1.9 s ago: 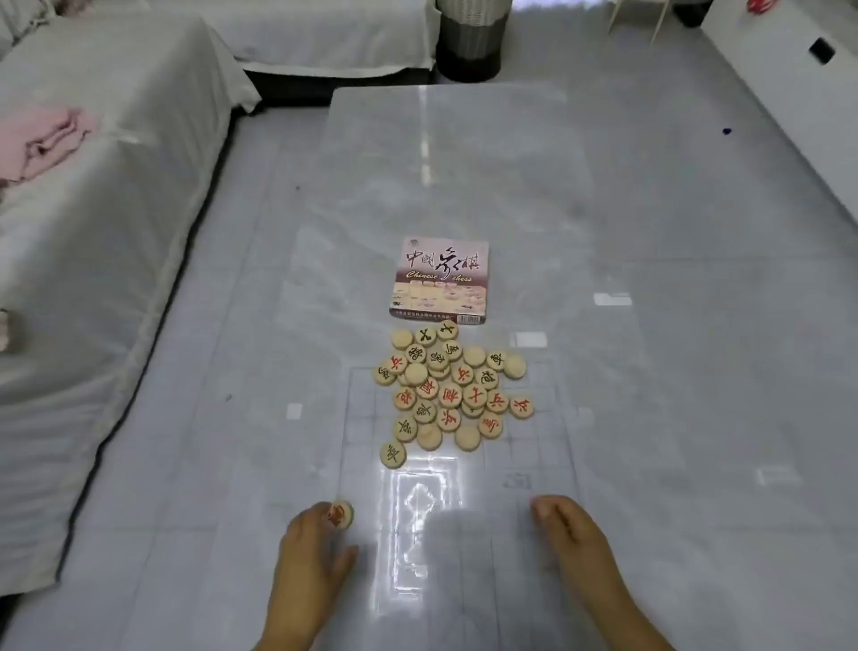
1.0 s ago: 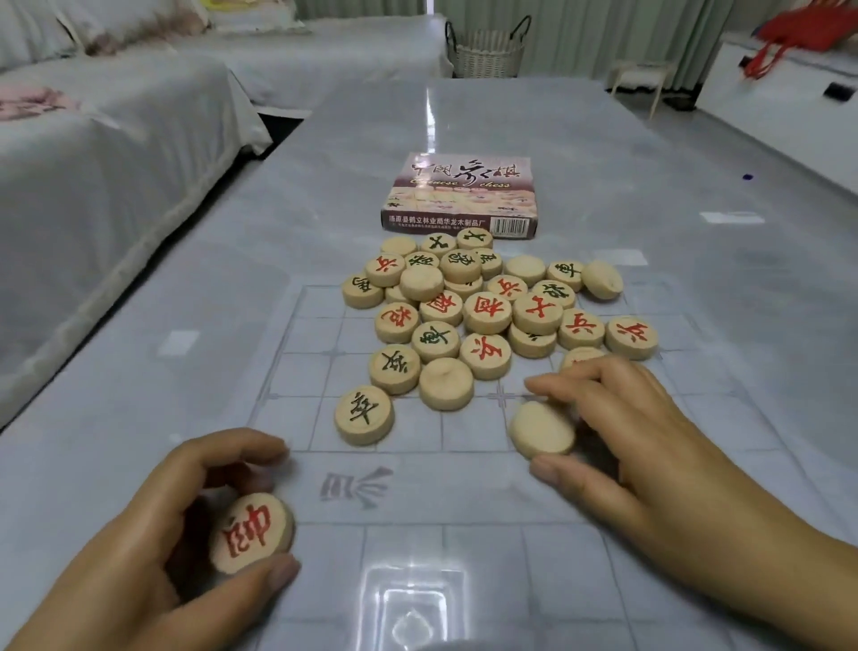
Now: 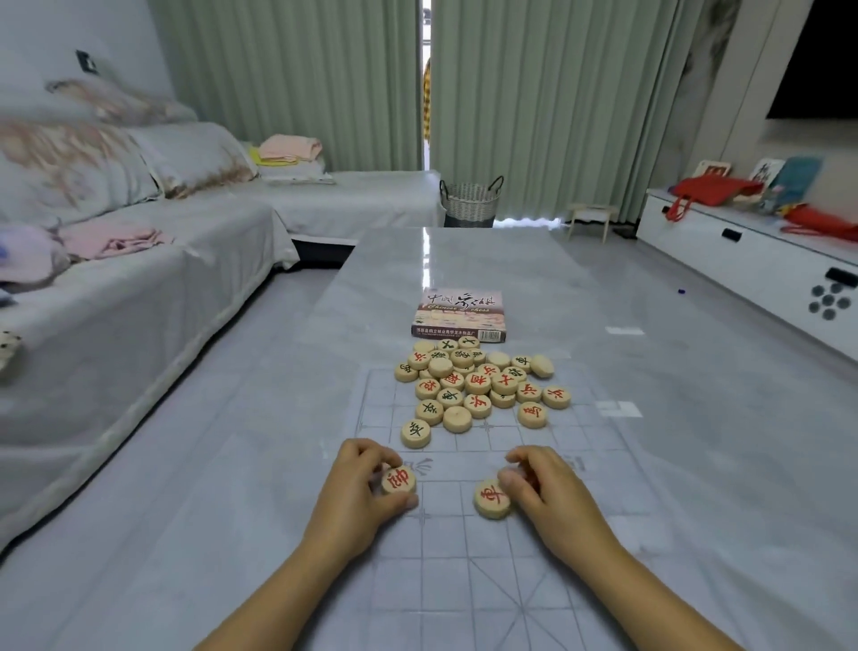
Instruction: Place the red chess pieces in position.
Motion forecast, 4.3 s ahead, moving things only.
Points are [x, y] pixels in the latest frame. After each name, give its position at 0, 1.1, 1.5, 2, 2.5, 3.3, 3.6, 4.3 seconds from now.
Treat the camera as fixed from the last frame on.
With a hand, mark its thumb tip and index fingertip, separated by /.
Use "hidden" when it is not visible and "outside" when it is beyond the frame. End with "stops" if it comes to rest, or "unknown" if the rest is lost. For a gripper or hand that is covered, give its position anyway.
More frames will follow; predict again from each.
red horse chess piece: [457, 419] [450, 420] [506, 465] stops
red horse chess piece: [532, 413] [532, 413] [532, 413] [527, 427] [521, 443] stops
black chariot chess piece: [450, 399] [450, 399] [450, 399] [456, 419] [464, 448] stops
red advisor chess piece: [504, 383] [504, 383] [504, 383] hidden hidden [561, 442] [553, 447] [553, 447]
red elephant chess piece: [479, 383] [479, 383] [479, 383] hidden hidden hidden [447, 434] [454, 443]
black soldier chess piece: [542, 365] [542, 365] [542, 365] [542, 365] [542, 365] [542, 365] [542, 365] [552, 411]
left hand: [420, 494]/[408, 466] [427, 494]/[414, 457] [417, 474]/[410, 456] [483, 418]/[480, 380] [469, 450]/[471, 432] [473, 381]/[478, 371] [457, 438]/[459, 415] [448, 362]/[448, 356]
right hand: [501, 468]/[500, 471] [451, 421]/[443, 391] [513, 437]/[504, 438] [502, 391]/[502, 370] [520, 458]/[522, 434] [540, 457]/[544, 428] [540, 389]/[531, 381] [538, 415]/[545, 402]

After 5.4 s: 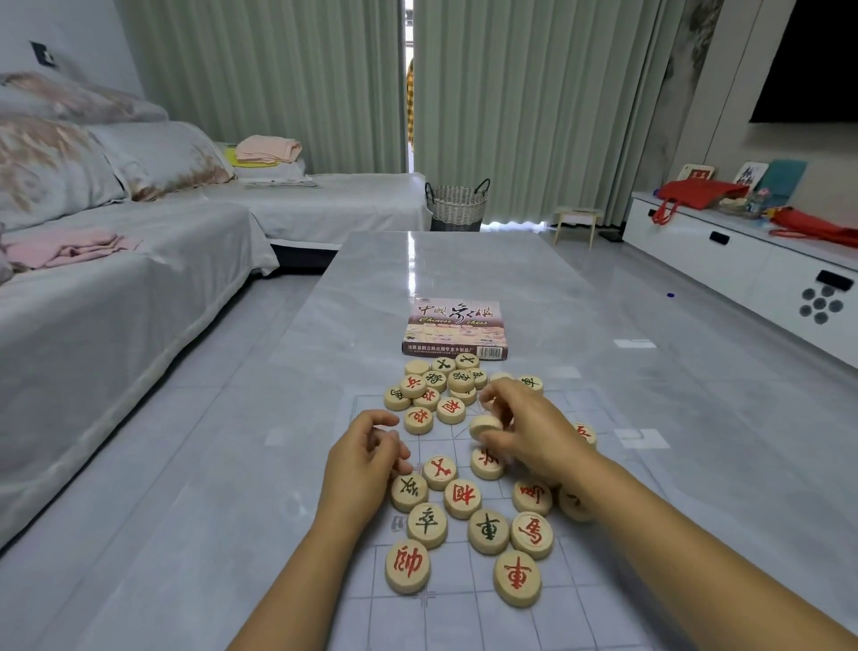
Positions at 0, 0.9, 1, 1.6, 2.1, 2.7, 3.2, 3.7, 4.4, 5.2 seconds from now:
black soldier chess piece: [409, 490] hidden hidden hidden hidden [381, 523] stops
red chariot chess piece: [485, 427] [481, 480] [482, 483] [490, 496] [496, 488] stops
red soldier chess piece: [494, 397] [494, 397] [494, 397] [493, 407] [492, 415] [491, 422] stops
red soldier chess piece: [412, 384] [412, 384] [412, 384] [412, 384] [412, 384] [410, 411] [406, 445] [418, 452] stops
red cannon chess piece: [426, 399] [426, 399] [426, 399] [426, 399] [426, 399] [426, 399] [426, 399] [426, 399] [438, 422] hidden
black horse chess piece: [397, 397] [397, 397] [397, 397] [397, 397] [397, 397] [397, 397] [397, 397] [397, 397] [424, 404] [400, 488]
black advisor chess piece: hidden [445, 366] [445, 366] [445, 366] [445, 366] [445, 366] [445, 366] [445, 366] [445, 366] [452, 399]
black advisor chess piece: hidden [468, 361] [468, 361] [468, 361] [468, 361] [468, 361] [468, 361] [468, 361] [468, 361] [479, 394]
left hand: [388, 429]/[402, 423] [478, 508]/[477, 455] [475, 500]/[483, 456] [485, 508]/[495, 466] [499, 491]/[497, 487] [414, 383]/[416, 355] [409, 454]/[403, 438] [400, 413]/[406, 393] [419, 392]/[416, 411] [514, 382]/[504, 364]
right hand: [475, 433]/[480, 408] [479, 478]/[472, 460] [478, 470]/[470, 457] [459, 384]/[449, 358] [490, 432]/[478, 415] [492, 394]/[488, 381] [539, 411]/[525, 405] [562, 395]/[554, 383] [556, 415]/[546, 408] [556, 394]/[552, 368]

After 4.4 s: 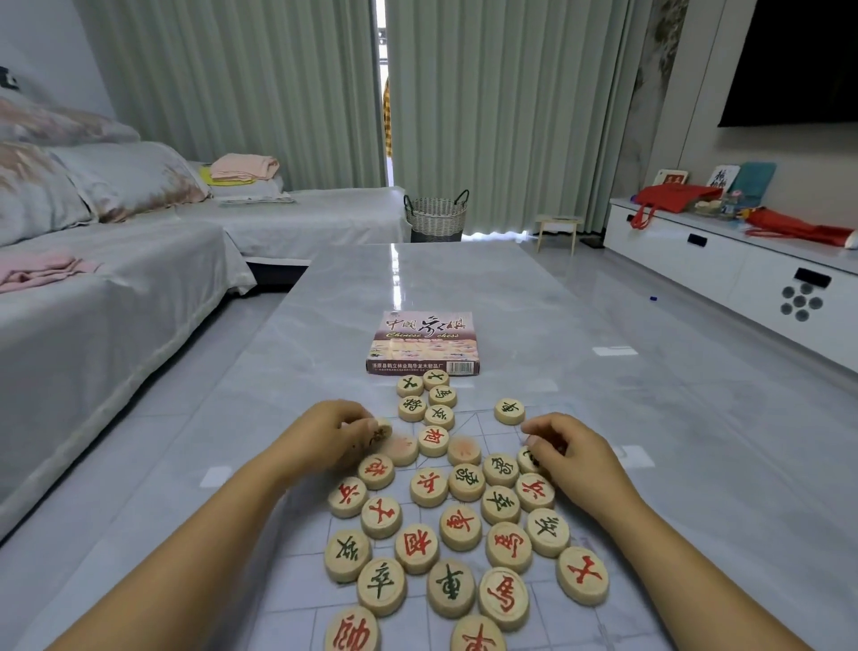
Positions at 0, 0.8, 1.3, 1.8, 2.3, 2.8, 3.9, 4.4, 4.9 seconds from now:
red general chess piece: [351, 634] [351, 634] [351, 634] [351, 634] [351, 634] outside hidden hidden outside
red chariot chess piece: [477, 638] [477, 638] [477, 638] [477, 638] [477, 638] [477, 638] outside outside outside
red horse chess piece: [509, 546] [509, 546] [509, 546] [509, 546] [509, 546] [509, 546] [509, 546] outside outside
black chariot chess piece: [450, 588] [450, 588] [450, 588] [450, 588] [450, 588] [450, 588] outside outside outside
black soldier chess piece: [382, 585] [382, 585] hidden hidden hidden outside outside stops
red soldier chess piece: [534, 490] [534, 490] [562, 568] outside outside stops
red cannon chess piece: [399, 450] hidden hidden [404, 615] stops
black horse chess piece: [378, 432] [341, 526] [306, 617] stops
black advisor chess piece: [410, 385] [415, 423] [419, 451] [422, 512] stops
black advisor chess piece: [436, 378] [446, 416] [453, 443] [465, 503] stops
left hand: [377, 417]/[375, 438] [484, 400]/[475, 379] [501, 487]/[502, 442] [414, 454]/[416, 417] [319, 541]/[338, 498] outside outside outside outside
right hand: [529, 435]/[518, 428] [527, 413]/[523, 383] [521, 487]/[485, 439] [553, 539]/[504, 488] [537, 524]/[502, 503] outside outside outside outside

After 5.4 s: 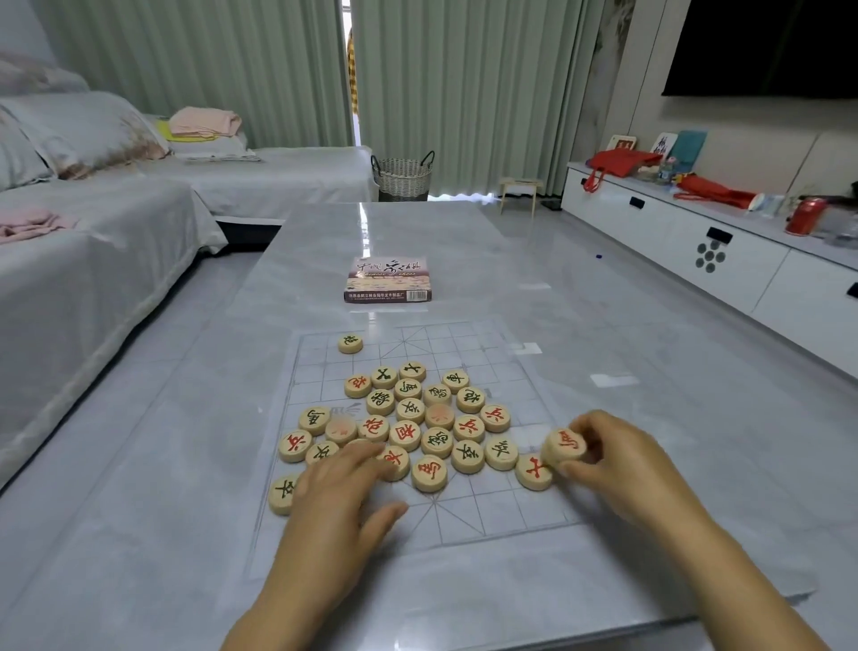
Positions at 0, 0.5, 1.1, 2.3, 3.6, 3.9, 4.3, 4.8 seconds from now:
red chariot chess piece: [521, 481] [567, 467] stops
red horse chess piece: [429, 472] [497, 484] stops
red horse chess piece: [564, 447] [583, 457] [606, 470] stops
black chariot chess piece: [349, 531] [348, 532] [351, 525] [458, 464] stops
red elephant chess piece: [350, 486] [350, 486] [350, 486] hidden hidden hidden [401, 572] [404, 567]
black soldier chess piece: [286, 494] [286, 494] hidden hidden hidden [316, 493] [311, 437] [304, 391]
red soldier chess piece: [360, 452] [360, 452] [360, 452] [362, 454] hidden hidden hidden [393, 522]
red cannon chess piece: [374, 428] [374, 428] [374, 428] [374, 428] [374, 449] [385, 482] [383, 485] [385, 491]
black soldier chess piece: [468, 455] [468, 455] [468, 455] [491, 451] stops
left hand: [406, 506]/[403, 469] [496, 583]/[503, 542] [379, 520]/[360, 486] [363, 441]/[363, 425] [336, 459]/[329, 416] [320, 496]/[313, 440] [331, 445]/[321, 409] [325, 408]/[308, 385]
right hand: [555, 463]/[563, 437] [559, 484]/[563, 454] [587, 483]/[604, 460] [471, 446]/[484, 424] [345, 490]/[340, 433] [357, 503]/[362, 545] [364, 514]/[362, 468] [386, 521]/[371, 452]

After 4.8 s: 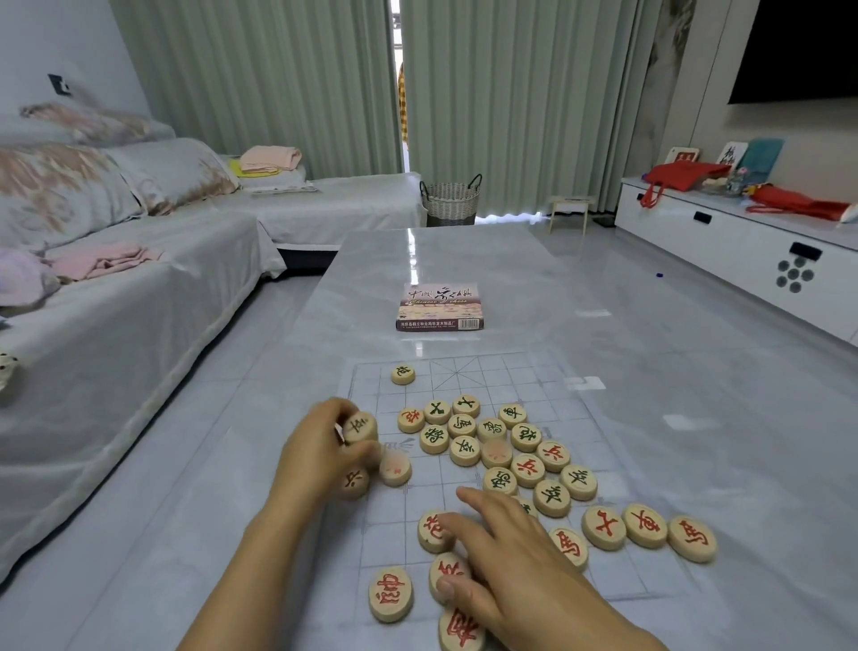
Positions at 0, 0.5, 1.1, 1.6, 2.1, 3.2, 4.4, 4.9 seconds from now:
black soldier chess piece: [359, 428] [372, 417] [441, 372] stops
red cannon chess piece: [410, 420] [410, 420] [410, 420] [387, 445] hidden hidden [401, 494] [401, 494]
left hand: [379, 446]/[364, 421] [388, 436]/[379, 410] [430, 382]/[421, 344] [394, 448]/[402, 435] [482, 449]/[505, 426] [466, 501]/[469, 469] [444, 425]/[444, 392] [476, 407]/[474, 396]
right hand: [448, 588]/[427, 498] [436, 584]/[431, 504] [542, 487]/[513, 434] [551, 455]/[549, 413] [575, 446]/[576, 408] [595, 463]/[592, 419] [581, 446]/[584, 414] [608, 448]/[610, 413]

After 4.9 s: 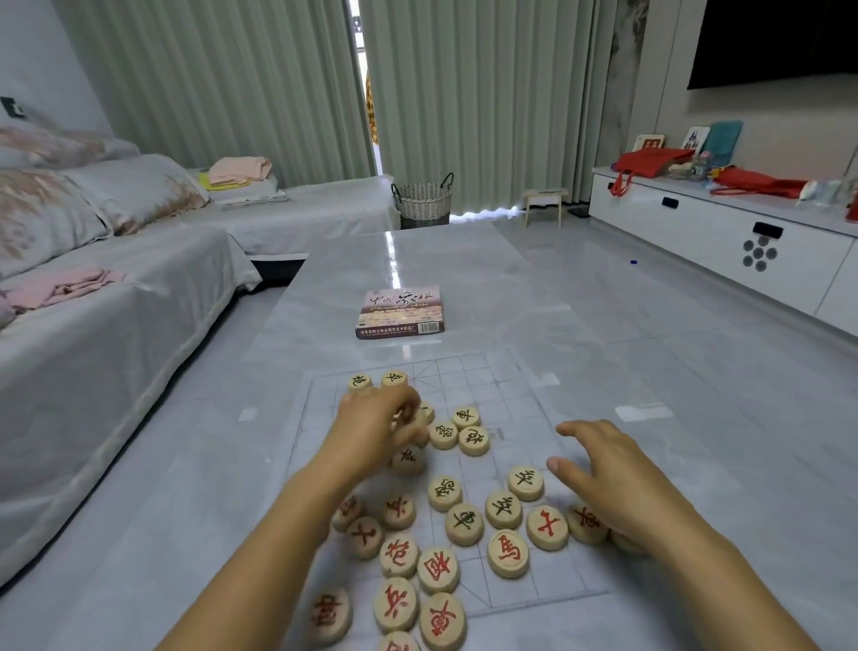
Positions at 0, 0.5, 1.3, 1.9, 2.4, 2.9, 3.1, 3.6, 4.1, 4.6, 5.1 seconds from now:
black chariot chess piece: [464, 522] [464, 522] [464, 522] [464, 522] [464, 522] [464, 522] [464, 522] [463, 480] [459, 450] [477, 460] hidden
black advisor chess piece: [420, 412] [420, 412] [420, 412] [420, 412] [420, 412] [420, 412] [420, 412] [420, 412] [420, 412] [420, 412] [410, 398]
black soldier chess piece: [526, 482] [526, 482] [526, 482] [530, 437] [510, 438] [510, 438] [510, 438] hidden hidden hidden hidden
black soldier chess piece: [503, 509] [503, 509] [503, 509] [503, 509] [499, 508] [507, 433] [518, 422] [507, 424] stops
left hand: [420, 416]/[418, 405] [363, 458]/[347, 418] [343, 442]/[322, 412] [280, 499]/[275, 490] [278, 491]/[271, 483] [286, 491]/[281, 485] [288, 490]/[280, 484] [287, 495]/[280, 487] [291, 490]/[286, 488] [294, 489]/[287, 487] [298, 491]/[288, 484]
right hand: [546, 448]/[550, 412] [531, 462]/[534, 417] [533, 471]/[535, 433] [523, 436]/[532, 422] [483, 528]/[496, 488] [500, 424]/[513, 430] [506, 421]/[520, 411] [434, 479]/[454, 455] [438, 462]/[449, 447] [451, 472]/[466, 422] [393, 431]/[399, 398]

